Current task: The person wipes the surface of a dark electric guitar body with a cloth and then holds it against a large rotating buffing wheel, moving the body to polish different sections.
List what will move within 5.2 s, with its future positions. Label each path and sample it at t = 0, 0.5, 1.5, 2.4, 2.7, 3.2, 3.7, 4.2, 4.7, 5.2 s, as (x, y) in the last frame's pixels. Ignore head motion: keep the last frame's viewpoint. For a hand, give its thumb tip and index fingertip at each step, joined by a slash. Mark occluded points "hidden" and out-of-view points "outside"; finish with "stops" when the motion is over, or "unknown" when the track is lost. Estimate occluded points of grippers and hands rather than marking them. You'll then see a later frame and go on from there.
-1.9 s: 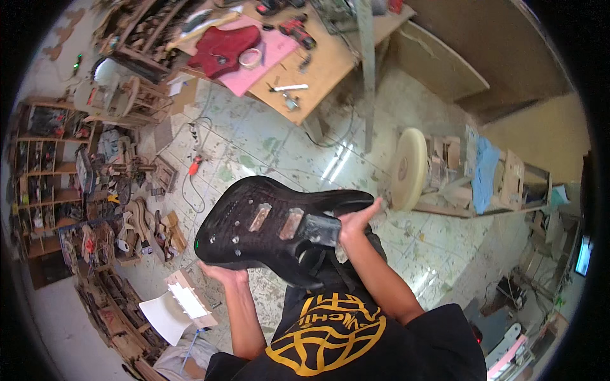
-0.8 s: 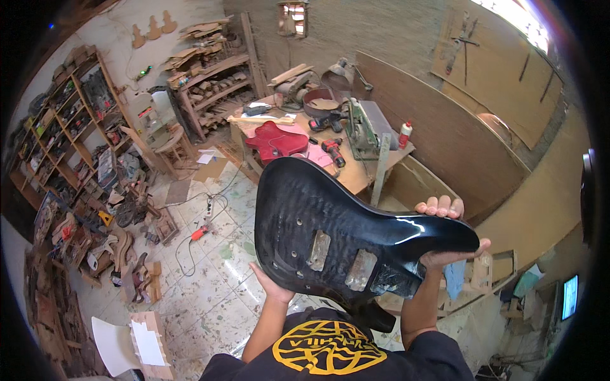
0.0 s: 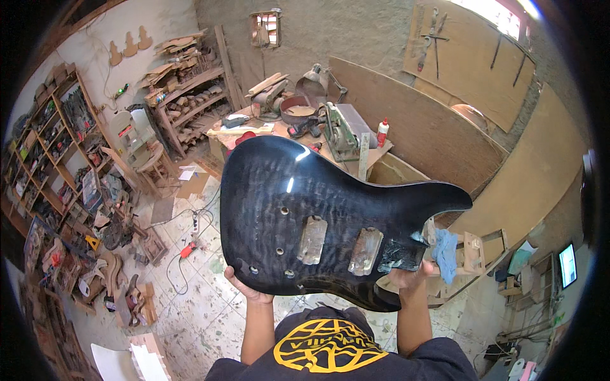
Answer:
dark glossy electric guitar body: (319, 227) (347, 223) (349, 240) (364, 216) (366, 213) (370, 218) (356, 239) (344, 250) (330, 250) (347, 250)
left hand: (228, 268)/(246, 239) (251, 256)/(273, 235) (349, 195)/(339, 169) (317, 232)/(295, 213) (375, 300)/(372, 257) (394, 305)/(394, 252) (344, 196)/(323, 177) (346, 209)/(334, 184) (419, 257)/(423, 215) (253, 211)/(286, 216)
right hand: (432, 270)/(399, 228) (418, 259)/(392, 232) (394, 264)/(379, 243) (406, 242)/(396, 225) (406, 240)/(398, 228) (406, 251)/(394, 236) (392, 272)/(377, 254) (376, 274)/(360, 262) (370, 273)/(358, 256) (403, 260)/(392, 259)

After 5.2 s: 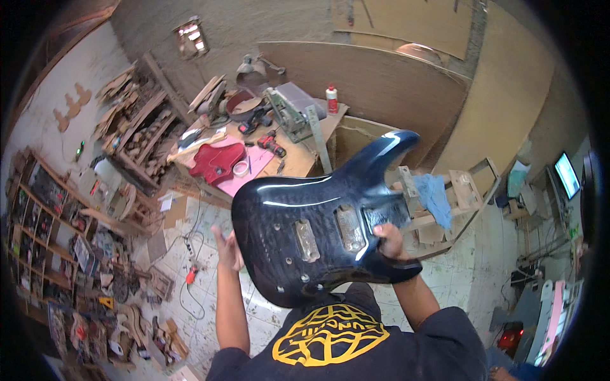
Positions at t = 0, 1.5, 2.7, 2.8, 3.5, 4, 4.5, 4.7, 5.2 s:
dark glossy electric guitar body: (315, 236) (313, 262) (367, 301) (375, 304) (430, 283) (422, 273) (410, 277) stops
left hand: (214, 228)/(248, 220) (241, 186)/(253, 170) (292, 273)/(301, 270) (297, 273)/(312, 272) (366, 263)/(379, 257) (360, 258)/(370, 250) (347, 262)/(361, 259) stops
right hand: (375, 229)/(363, 231) (352, 189)/(338, 191) (436, 288)/(418, 289) (442, 289)/(425, 290) (490, 256)/(476, 257) (479, 245)/(464, 247) (469, 247)/(452, 249) stops

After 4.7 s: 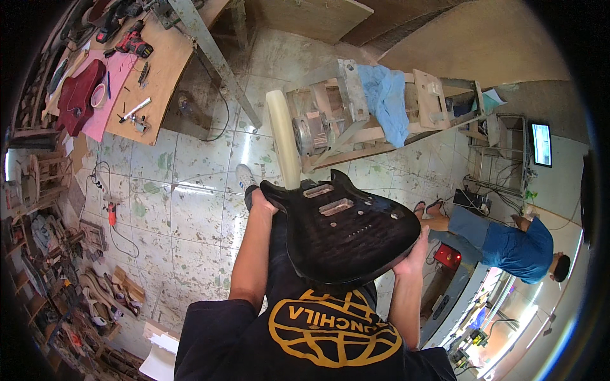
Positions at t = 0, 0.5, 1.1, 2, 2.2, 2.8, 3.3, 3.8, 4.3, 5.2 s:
dark glossy electric guitar body: (341, 224) (341, 222) (368, 229) (349, 217) (344, 218) (352, 228) (376, 237) (358, 216) (359, 218) (345, 211)
left hand: (263, 180)/(279, 173) (263, 182)/(277, 175) (285, 180)/(296, 169) (269, 180)/(280, 171) (265, 178)/(279, 169) (271, 181)/(286, 172) (293, 185)/(304, 175) (275, 180)/(284, 170) (277, 180)/(286, 170) (265, 176)/(276, 166)
right hand: (426, 224)/(405, 212) (426, 222)/(404, 210) (449, 233)/(430, 221) (426, 219)/(403, 207) (423, 217)/(399, 208) (432, 231)/(412, 219) (455, 242)/(438, 231) (434, 218)/(412, 209) (433, 223)/(412, 214) (415, 214)/(394, 205)

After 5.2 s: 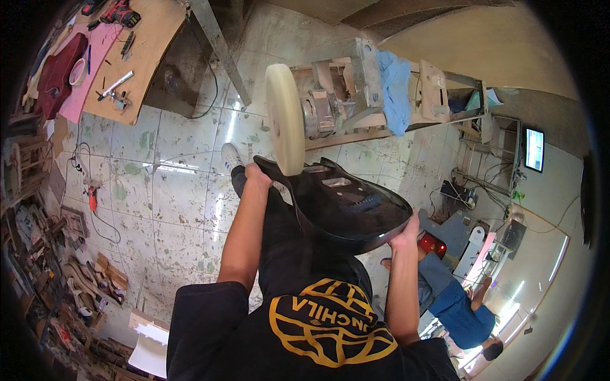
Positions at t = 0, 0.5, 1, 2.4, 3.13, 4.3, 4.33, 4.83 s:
dark glossy electric guitar body: (341, 200) (335, 202) (355, 216) (345, 215) (378, 232) (364, 214) (367, 215) (375, 225)
left hand: (256, 158)/(268, 148) (239, 153)/(260, 144) (258, 158)/(282, 153) (259, 164)/(272, 155) (288, 168)/(300, 159) (277, 166)/(287, 154) (279, 166)/(288, 155) (283, 171)/(294, 160)
right hand: (414, 208)/(393, 198) (412, 204)/(389, 195) (439, 221)/(418, 211) (430, 217)/(410, 207) (456, 244)/(439, 232) (439, 226)/(420, 215) (441, 228)/(422, 217) (449, 235)/(432, 224)

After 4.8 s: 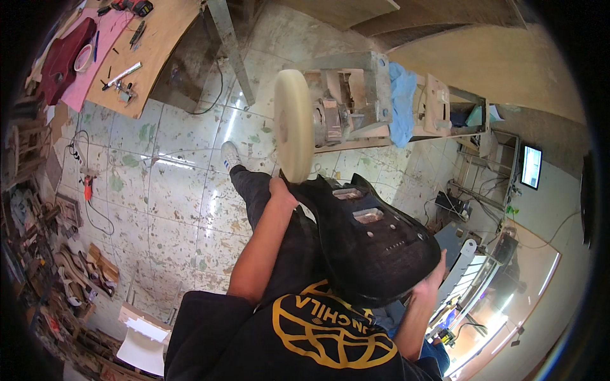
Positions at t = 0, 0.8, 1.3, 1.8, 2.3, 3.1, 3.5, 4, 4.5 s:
dark glossy electric guitar body: (372, 233) (351, 229) (377, 245) (366, 229) (356, 217) (356, 217) (350, 214) (386, 247) (451, 287)
left hand: (284, 174)/(294, 164) (266, 169)/(280, 161) (290, 177)/(301, 168) (282, 169)/(294, 159) (274, 166)/(285, 157) (271, 169)/(280, 160) (265, 169)/(275, 161) (297, 183)/(308, 175) (393, 179)/(408, 191)
right hand: (443, 248)/(428, 236) (432, 242)/(411, 229) (453, 260)/(436, 248) (440, 245)/(422, 233) (428, 231)/(409, 221) (426, 229)/(407, 220) (420, 224)/(402, 213) (450, 263)/(435, 253) (482, 321)/(480, 291)

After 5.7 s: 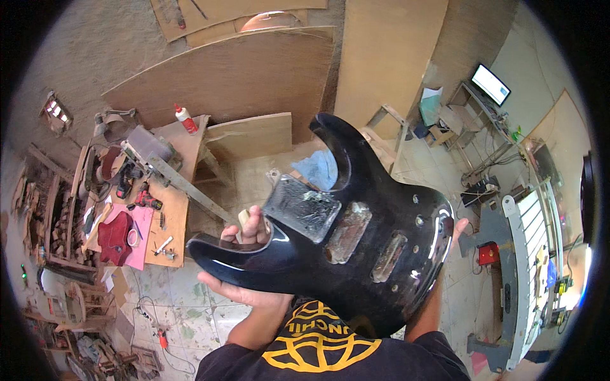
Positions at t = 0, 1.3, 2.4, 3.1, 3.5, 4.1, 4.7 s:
dark glossy electric guitar body: (367, 250) (275, 345) (291, 325) (283, 309) (289, 305) (294, 303) (289, 315)
left hand: (200, 270)/(230, 223) (205, 339)/(207, 324) (248, 364)/(255, 352) (238, 336)/(249, 326) (241, 331)/(252, 322) (248, 333)/(259, 321) (239, 345)/(251, 333)
right hand: (472, 221)/(443, 204) (260, 258)/(239, 283) (290, 278)/(286, 283) (291, 273)/(286, 279) (294, 268)/(288, 274) (303, 262)/(295, 268) (295, 268)/(285, 275)

